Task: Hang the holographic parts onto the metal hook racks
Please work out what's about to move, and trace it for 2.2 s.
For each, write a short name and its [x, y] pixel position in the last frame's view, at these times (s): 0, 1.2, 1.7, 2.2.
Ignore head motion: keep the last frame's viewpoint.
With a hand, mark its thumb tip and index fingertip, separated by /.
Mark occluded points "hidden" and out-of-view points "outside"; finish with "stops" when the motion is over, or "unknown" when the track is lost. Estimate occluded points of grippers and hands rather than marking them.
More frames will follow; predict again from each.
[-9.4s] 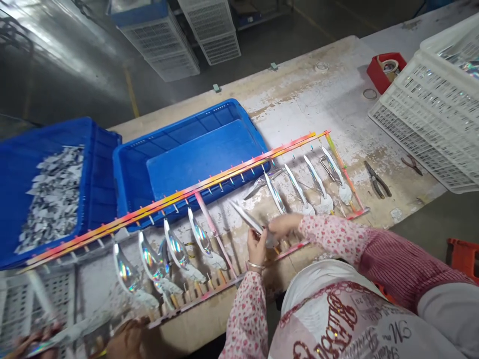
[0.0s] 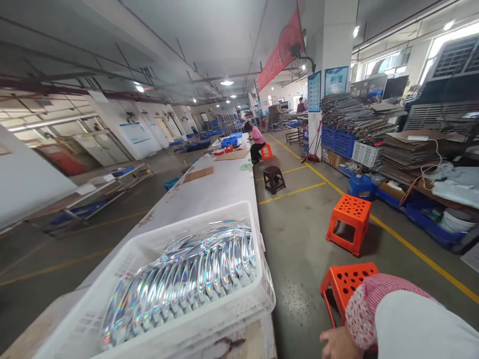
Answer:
black smartphone: hidden [297, 238] [254, 208] [198, 203]

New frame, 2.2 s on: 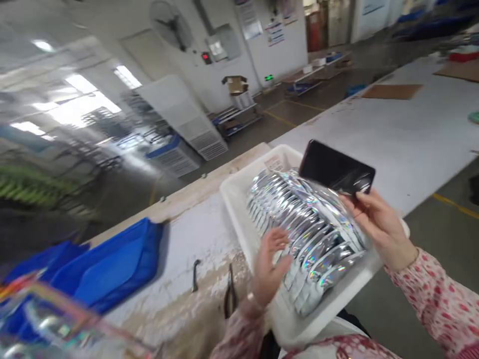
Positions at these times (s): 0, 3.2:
right hand: [359, 197]/[364, 187] [342, 160]/[338, 157]

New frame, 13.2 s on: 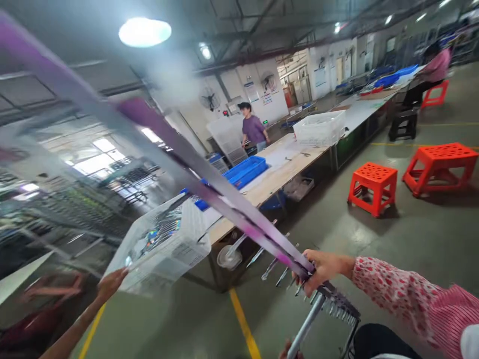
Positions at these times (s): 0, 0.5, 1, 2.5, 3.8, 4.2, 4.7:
purple-stained metal hook rack: [288, 314] [304, 225] [289, 168] [262, 159] [258, 177] [260, 177] [254, 164]
right hand: [308, 294]/[300, 282] [348, 223]/[348, 224] [320, 165]/[320, 165] [253, 138]/[256, 141] [249, 170]/[248, 170] [261, 164]/[259, 164] [295, 155]/[296, 156]

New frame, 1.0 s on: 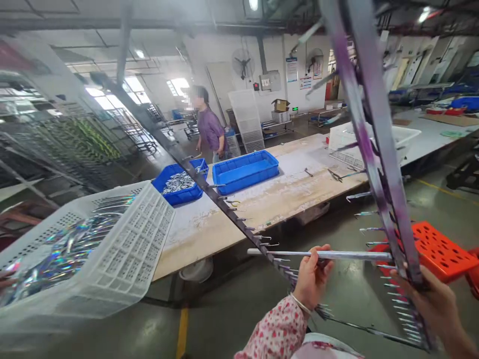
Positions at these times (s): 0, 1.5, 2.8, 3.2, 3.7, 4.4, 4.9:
purple-stained metal hook rack: [322, 255] [274, 172] [261, 190] [264, 191] [261, 172] [266, 177] [266, 177]
left hand: [315, 249]/[318, 250] [276, 167]/[279, 172] [261, 183]/[264, 189] [263, 179]/[265, 184] unknown
right hand: [389, 266]/[388, 260] [272, 140]/[276, 143] [253, 174]/[253, 173] [271, 172]/[269, 171] [323, 178]/[323, 178] [332, 175]/[335, 175] [335, 169]/[337, 172]

